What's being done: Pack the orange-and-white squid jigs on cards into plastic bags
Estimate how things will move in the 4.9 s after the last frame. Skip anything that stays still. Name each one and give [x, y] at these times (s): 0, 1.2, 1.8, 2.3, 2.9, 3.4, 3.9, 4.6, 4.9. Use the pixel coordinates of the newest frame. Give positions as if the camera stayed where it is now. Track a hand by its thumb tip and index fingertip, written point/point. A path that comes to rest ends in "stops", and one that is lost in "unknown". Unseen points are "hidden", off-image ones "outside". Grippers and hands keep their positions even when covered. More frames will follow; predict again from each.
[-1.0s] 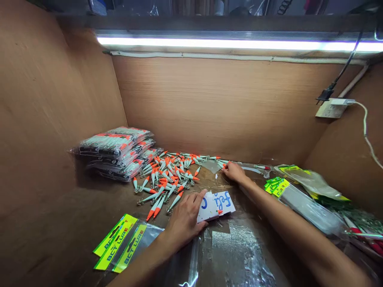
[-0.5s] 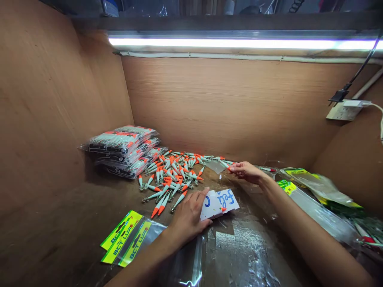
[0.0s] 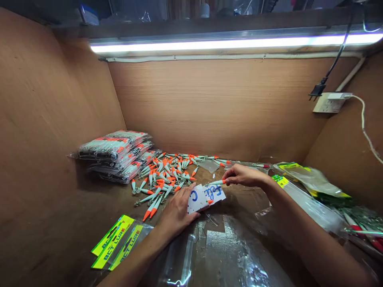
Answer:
white card sleeve with blue writing: [206, 197] [209, 201] [204, 196] [197, 195] [205, 195] [206, 198] [203, 201] [214, 207] [215, 210]
orange-and-white squid jig: [217, 183] [211, 203] [206, 197] [207, 198] [209, 199] [210, 201] [213, 203] [217, 211] [218, 215]
orange-and-white squid jig: hidden [219, 164] [211, 167] [209, 177] [207, 192] [208, 195] [213, 198] [216, 207] [217, 210]
orange-and-white squid jig: hidden hidden hidden hidden [221, 161] [217, 175] [216, 185] [215, 201] [216, 204]
left hand: [196, 213]/[197, 184] [198, 220]/[199, 188] [195, 215]/[193, 184] [195, 209]/[193, 181] [194, 214]/[194, 184] [197, 216]/[195, 185] [197, 213]/[199, 184] [197, 224]/[203, 190] [199, 228]/[206, 193]
right hand: [224, 183]/[224, 184] [221, 164]/[221, 166] [215, 169]/[217, 169] [204, 191]/[203, 190] [226, 162]/[227, 162] [224, 175]/[222, 175] [210, 194]/[211, 193] [212, 159]/[215, 159] [214, 159]/[218, 159]

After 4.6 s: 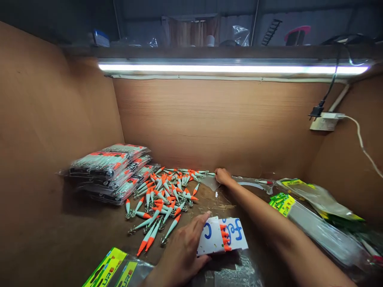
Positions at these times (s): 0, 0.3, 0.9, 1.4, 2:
white card sleeve with blue writing: [222, 235] [223, 239] [228, 253] [230, 250] [232, 252]
orange-and-white squid jig: [226, 241] [227, 246] [234, 262] [236, 258] [238, 261]
orange-and-white squid jig: [224, 234] [226, 239] [234, 254] [235, 251] [237, 253]
orange-and-white squid jig: [223, 227] [224, 232] [233, 245] [234, 242] [236, 244]
orange-and-white squid jig: [212, 174] [215, 174] [237, 190] [249, 218] [244, 234]
left hand: [202, 258]/[208, 214] [206, 264]/[212, 217] [208, 272]/[220, 225] [208, 268]/[220, 225] [211, 268]/[223, 225]
right hand: [214, 175]/[218, 174] [216, 175]/[220, 175] [244, 196]/[244, 194] [260, 227]/[250, 228] [256, 239]/[248, 233]

